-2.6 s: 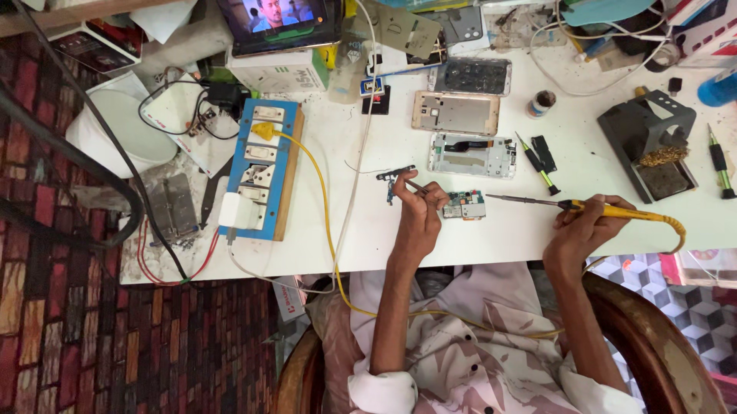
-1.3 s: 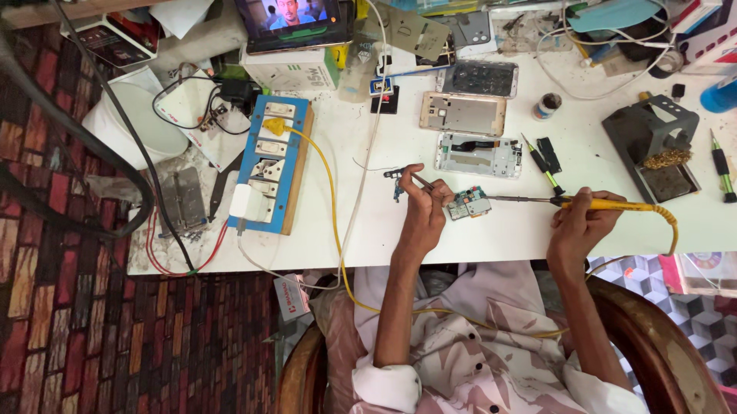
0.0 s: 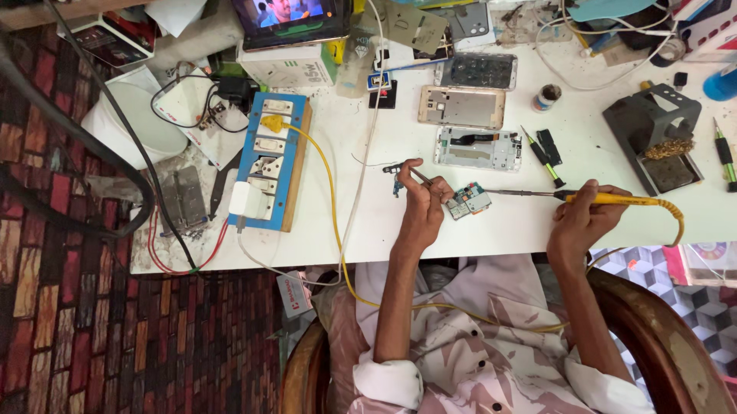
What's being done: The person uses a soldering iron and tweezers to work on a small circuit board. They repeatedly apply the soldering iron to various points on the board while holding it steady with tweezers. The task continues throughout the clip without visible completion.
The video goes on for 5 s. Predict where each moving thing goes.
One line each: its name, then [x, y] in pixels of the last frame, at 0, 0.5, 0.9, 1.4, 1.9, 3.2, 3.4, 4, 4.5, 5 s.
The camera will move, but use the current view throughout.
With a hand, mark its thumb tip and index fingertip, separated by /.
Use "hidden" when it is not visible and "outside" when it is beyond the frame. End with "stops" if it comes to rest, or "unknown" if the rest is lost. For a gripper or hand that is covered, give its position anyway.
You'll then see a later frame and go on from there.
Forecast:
small green circuit board: [468, 201] [466, 202] [464, 201] [464, 201] [464, 201] [465, 202] [466, 201] [452, 205] [458, 201] [465, 199]
left hand: [436, 182]/[426, 164] [433, 179]/[422, 163] [432, 181]/[421, 166] [432, 184]/[422, 169] [431, 185]/[422, 171] [434, 187]/[425, 171] [435, 189]/[426, 174] [424, 199]/[404, 182] [430, 190]/[418, 182] [433, 189]/[422, 183]
right hand: [593, 182]/[597, 190] [589, 187]/[594, 193] [587, 185]/[592, 194] [588, 185]/[593, 194] [585, 183]/[589, 194] [583, 181]/[585, 191] [584, 181]/[588, 191] [582, 173]/[576, 185] [578, 181]/[577, 189] [582, 181]/[584, 190]

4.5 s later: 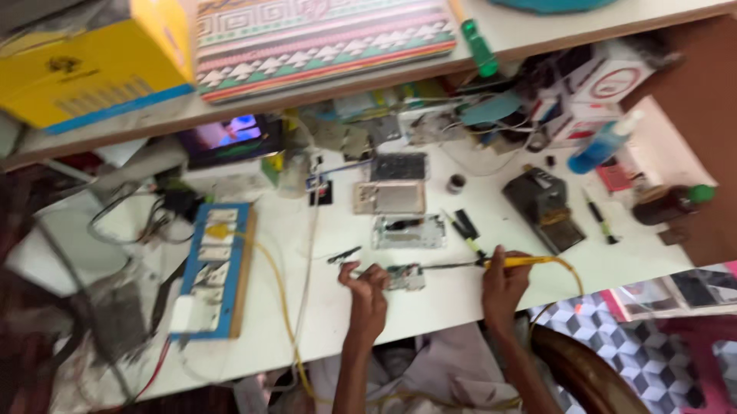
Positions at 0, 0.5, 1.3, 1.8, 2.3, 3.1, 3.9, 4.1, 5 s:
left hand: [378, 270]/[365, 264] [379, 269]/[368, 265] [379, 272]/[368, 271] [380, 278]/[372, 273] [385, 290]/[382, 277] [378, 276]/[373, 276] [382, 272]/[378, 277] [380, 277]/[372, 279] [377, 279]/[369, 276]

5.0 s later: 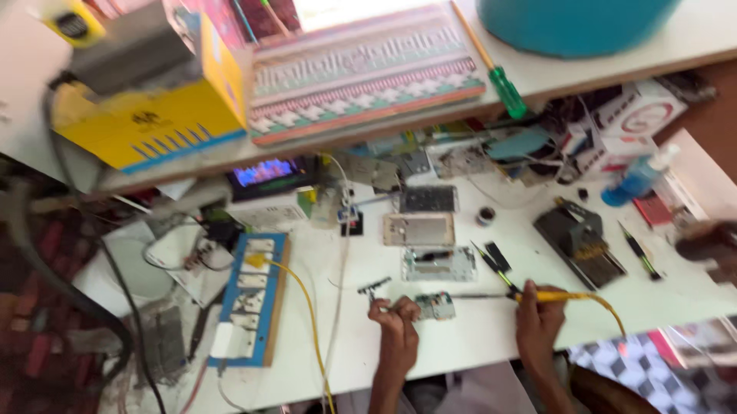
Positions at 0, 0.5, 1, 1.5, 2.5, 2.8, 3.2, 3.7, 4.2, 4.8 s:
left hand: [404, 310]/[397, 307] [404, 304]/[396, 303] [404, 303]/[395, 302] [405, 307]/[397, 304] [403, 300]/[392, 298] [403, 299]/[391, 296] [402, 300]/[390, 295] [401, 297]/[389, 294] [401, 298]/[389, 294] [405, 300]/[371, 277]

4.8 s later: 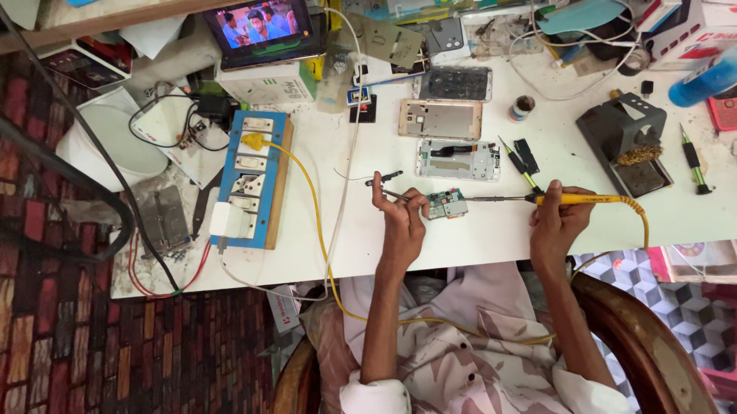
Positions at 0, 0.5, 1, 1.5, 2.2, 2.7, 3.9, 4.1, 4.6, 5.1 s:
left hand: [414, 199]/[381, 173] [415, 197]/[398, 180] [416, 196]/[400, 185] [415, 198]/[400, 186] [417, 198]/[404, 185] [419, 196]/[406, 186] [412, 204]/[411, 200] [411, 201]/[402, 190] stops

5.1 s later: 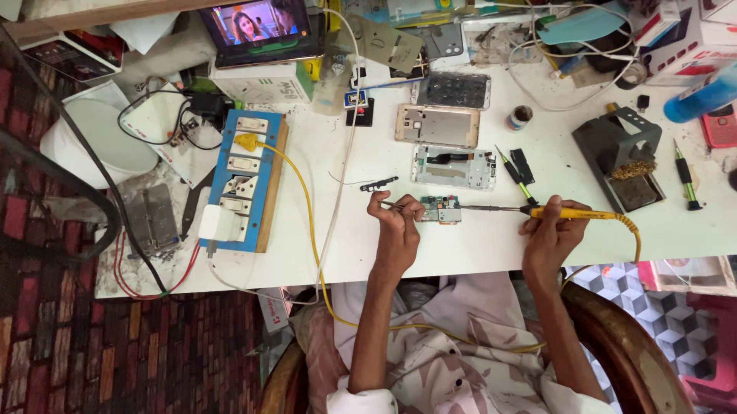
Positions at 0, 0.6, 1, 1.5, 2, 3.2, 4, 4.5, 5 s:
left hand: [409, 206]/[396, 195] [409, 205]/[398, 194] [412, 203]/[400, 196] [411, 204]/[397, 192] [412, 206]/[397, 191] [413, 205]/[398, 200] [409, 206]/[400, 199] [410, 207]/[398, 207] [410, 211]/[410, 212]

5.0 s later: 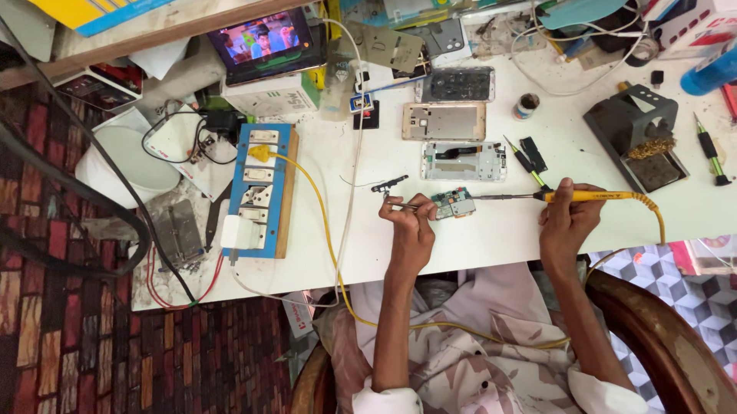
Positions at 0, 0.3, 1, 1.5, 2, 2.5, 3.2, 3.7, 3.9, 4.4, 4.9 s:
metal tweezers: [410, 207] [408, 207] [409, 202] [409, 204] [408, 197] [406, 189] [406, 197] [411, 202] [418, 203] [408, 197] [413, 203]
left hand: [424, 208]/[424, 210] [424, 208]/[408, 208] [422, 203]/[409, 196] [424, 209]/[420, 199] [413, 202]/[399, 193] [403, 183]/[408, 173] [404, 185]/[409, 179] [414, 197]/[421, 193] [421, 197]/[426, 196] [410, 190]/[416, 188] [413, 198]/[421, 191]
right hand: [567, 181]/[570, 190] [563, 183]/[567, 189] [566, 185]/[570, 190] [564, 187]/[567, 191] [557, 185]/[553, 193] [561, 186]/[563, 189] [573, 186]/[575, 189] stops

